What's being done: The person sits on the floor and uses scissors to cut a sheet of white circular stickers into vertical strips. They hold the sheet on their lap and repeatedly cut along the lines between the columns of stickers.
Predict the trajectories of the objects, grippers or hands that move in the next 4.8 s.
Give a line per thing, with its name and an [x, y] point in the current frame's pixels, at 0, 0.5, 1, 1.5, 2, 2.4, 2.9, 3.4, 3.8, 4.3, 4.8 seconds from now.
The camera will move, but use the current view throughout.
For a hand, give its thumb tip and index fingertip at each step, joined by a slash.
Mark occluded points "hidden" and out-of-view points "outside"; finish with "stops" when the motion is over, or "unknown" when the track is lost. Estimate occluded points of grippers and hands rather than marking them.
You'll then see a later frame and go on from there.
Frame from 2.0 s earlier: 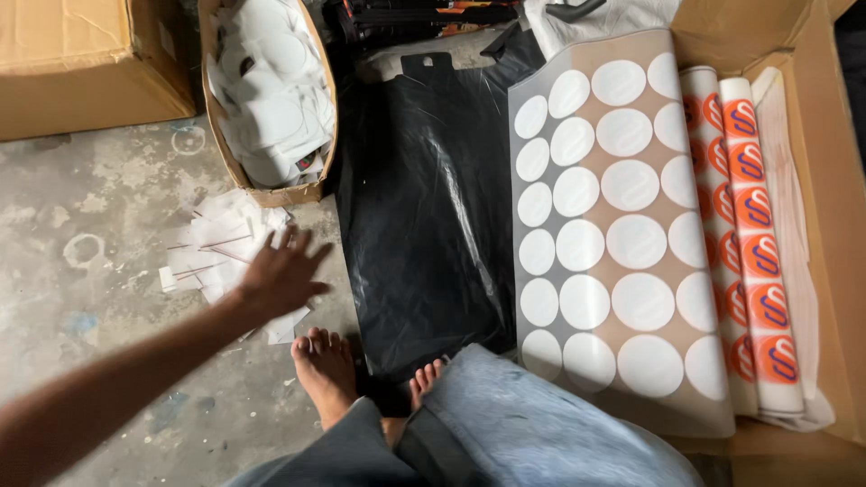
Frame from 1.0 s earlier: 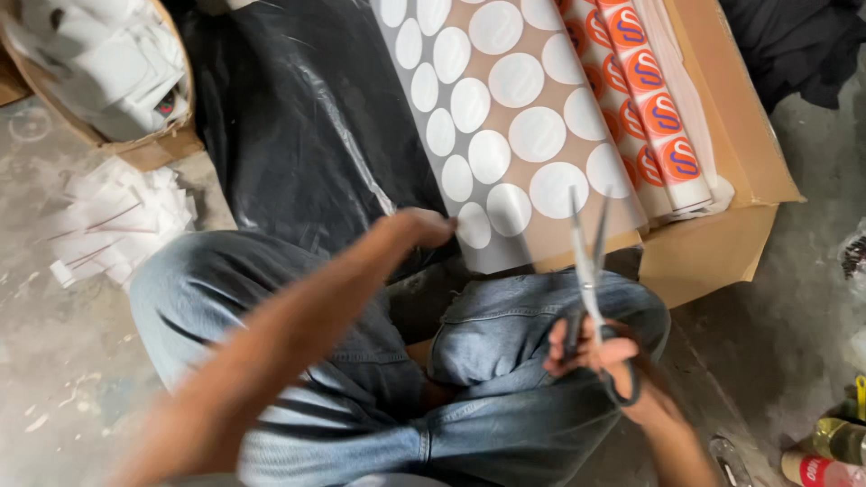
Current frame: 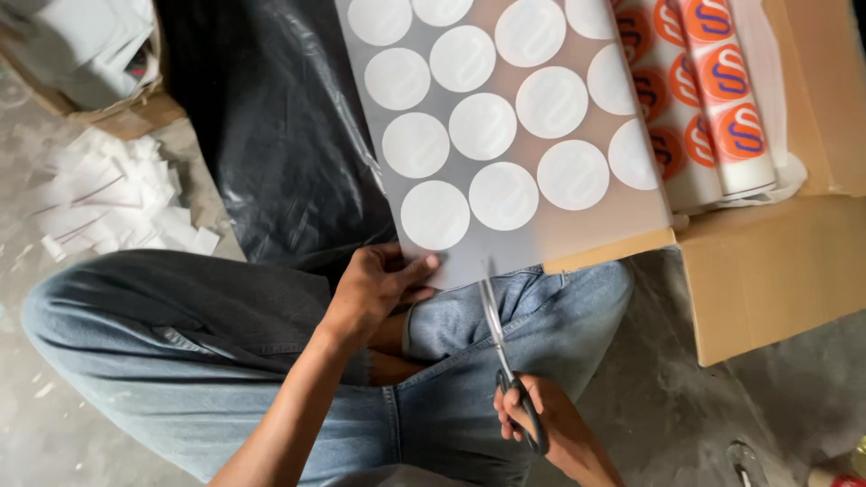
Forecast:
black-handled scissors: [505, 363] [507, 350] [506, 352] [512, 348] [508, 356] [508, 347] [504, 326] [499, 305] [488, 274] [475, 242] [467, 225]
sheet of white circular stickers: [494, 122] [480, 112] [479, 112] [485, 104] [476, 111] [473, 112] [468, 110] [460, 104] [454, 83] [449, 79] [440, 75]
left hand: [437, 267]/[440, 264] [431, 275]/[433, 269] [430, 274]/[433, 267] [458, 268]/[464, 280] [454, 271]/[459, 286] [452, 271]/[459, 283] [446, 270]/[455, 284] [443, 268]/[452, 288] [439, 270]/[449, 288] [436, 271]/[444, 292] [432, 272]/[441, 292]
right hand: [502, 393]/[500, 420] [504, 382]/[501, 409] [500, 384]/[507, 412] [503, 387]/[515, 412] [496, 391]/[510, 421] [497, 383]/[504, 405] [491, 359]/[505, 390] [488, 336]/[502, 367] [478, 302]/[493, 335] [469, 271]/[486, 308] [463, 254]/[483, 291]

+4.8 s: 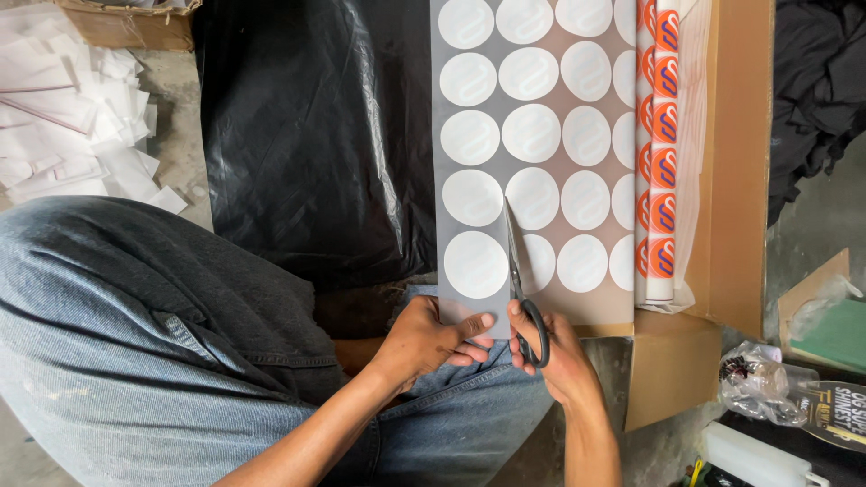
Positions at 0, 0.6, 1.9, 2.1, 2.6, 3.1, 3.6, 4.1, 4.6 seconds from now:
black-handled scissors: [517, 284] [515, 251] [509, 184] [509, 173] [506, 152] [502, 124] [501, 97] [499, 80] [494, 46]
sheet of white circular stickers: [534, 152] [536, 145] [536, 141] [536, 140] [538, 139] [538, 125] [540, 115] [539, 109] [539, 104]
left hand: [496, 324]/[490, 341] [497, 332]/[490, 341] [493, 327]/[489, 342] [492, 328]/[488, 343] [489, 326]/[485, 342] [485, 326]/[482, 344] [481, 329]/[479, 345] [477, 327]/[475, 344] [474, 327]/[470, 348]
right hand: [511, 310]/[514, 346] [504, 268]/[511, 311] [499, 201]/[517, 243] [499, 186]/[511, 227] [497, 162]/[508, 199] [493, 134]/[503, 180] [492, 103]/[505, 147] [488, 82]/[503, 131] [484, 46]/[499, 94]

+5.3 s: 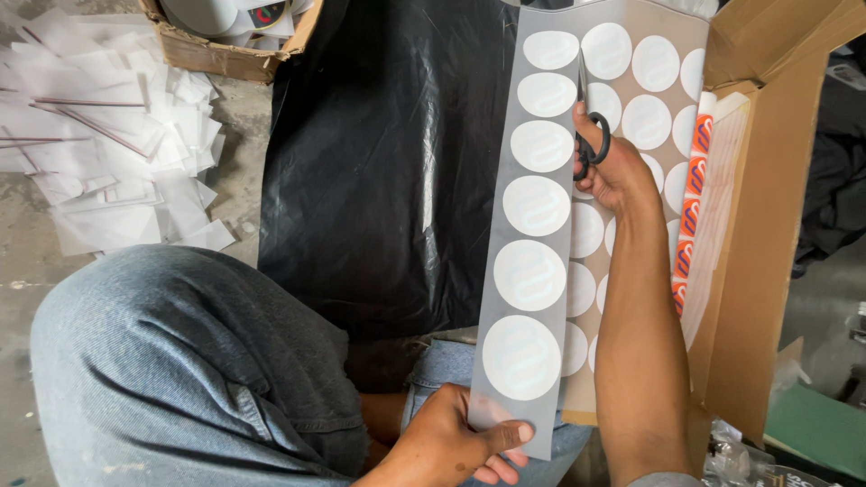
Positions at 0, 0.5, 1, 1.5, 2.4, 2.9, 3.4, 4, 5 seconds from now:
black-handled scissors: [583, 111] [588, 63] [616, 6] [663, 462] outside outside [534, 478] outside [524, 472]
sheet of white circular stickers: [609, 200] [608, 189] [613, 203] [634, 242] [658, 279] [623, 290] [622, 295] [618, 293] [625, 270]
strip of white circular stickers: hidden hidden [448, 186] [422, 146] stops
left hand: [535, 435]/[525, 455] [523, 433]/[514, 442] [459, 367]/[449, 375] [570, 406]/[538, 383] [581, 431]/[575, 447] [527, 432]/[522, 444] [532, 434]/[525, 455] stops
right hand: [579, 108]/[582, 153] [580, 60]/[583, 107] [612, 4]/[602, 60] outside outside outside outside outside outside

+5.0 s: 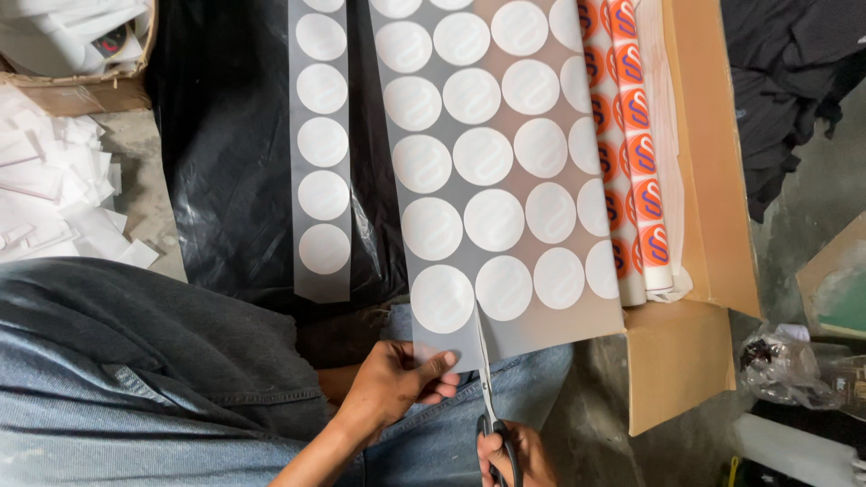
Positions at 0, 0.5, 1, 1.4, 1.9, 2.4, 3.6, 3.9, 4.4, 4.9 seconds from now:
black-handled scissors: [489, 406] [489, 385] [489, 356] [487, 342] [487, 326] [482, 311] [466, 234] [463, 220] [455, 193] [451, 178]
sheet of white circular stickers: [497, 162] [492, 162] [489, 159] [487, 158] [484, 159] [485, 160] [473, 131] stops
left hand: [458, 359]/[456, 378] [456, 360]/[455, 377] [454, 361]/[453, 377] [451, 361]/[450, 377] [448, 361]/[448, 380] [450, 362]/[450, 381] [439, 363]/[438, 383] [438, 367]/[439, 386] stops
right hand: [484, 438]/[484, 464] [481, 427]/[485, 444] [478, 382]/[483, 414] [479, 379]/[485, 401] [486, 370]/[493, 389] [475, 330]/[485, 372] [467, 254]/[474, 293] [461, 237]/[473, 269] [452, 210]/[467, 242] [452, 194]/[457, 224]

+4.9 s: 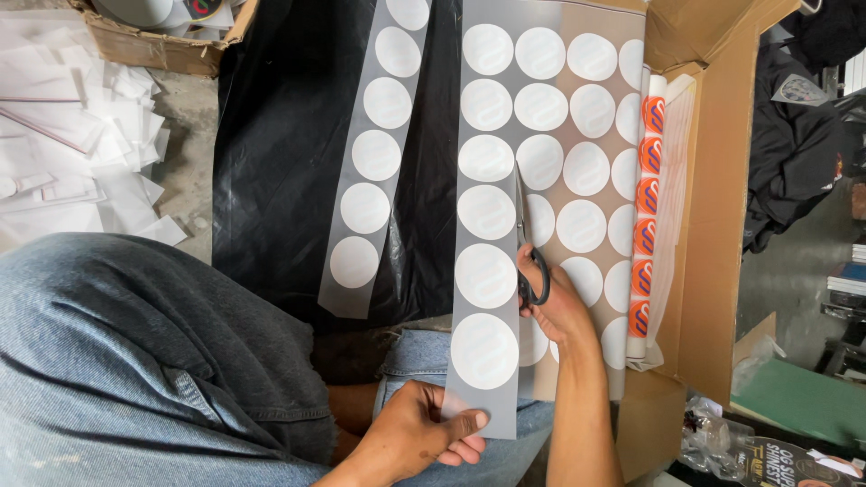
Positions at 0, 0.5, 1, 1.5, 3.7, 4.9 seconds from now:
black-handled scissors: [522, 237] [525, 208] [523, 176] [522, 158] outside hidden
sheet of white circular stickers: [552, 196] [556, 196] [557, 192] [558, 195] [564, 185] [603, 252]
right hand: [521, 253]/[516, 280] [522, 212]/[519, 249] [524, 182]/[517, 218] [524, 161]/[521, 202] outside/[537, 39] unknown

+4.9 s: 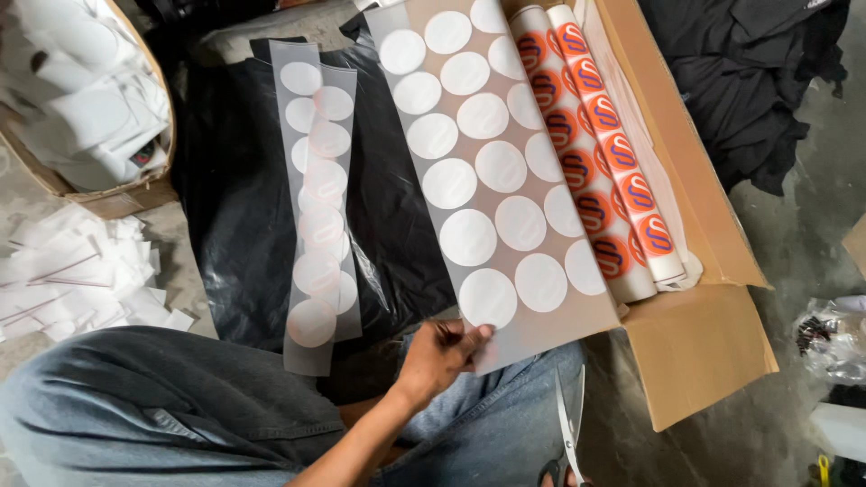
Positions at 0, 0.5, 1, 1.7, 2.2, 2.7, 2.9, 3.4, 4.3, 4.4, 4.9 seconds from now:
black-handled scissors: hidden hidden [476, 459] [449, 427] [456, 430] [462, 432] [464, 433] [466, 431] [448, 403] [443, 395] [429, 367]
sheet of white circular stickers: [487, 183] [441, 197] [435, 201] [426, 210] [422, 211] [414, 197] [412, 200] [409, 205] [398, 199] [394, 197] [379, 199]
left hand: [491, 333]/[484, 355] [378, 355]/[381, 374] [390, 367]/[398, 378] [385, 374]/[393, 386] [384, 374]/[391, 385] [396, 382]/[400, 407] [394, 382]/[397, 406] [395, 385]/[397, 407] [395, 388]/[398, 408] [394, 388]/[395, 409] [387, 391]/[389, 413]

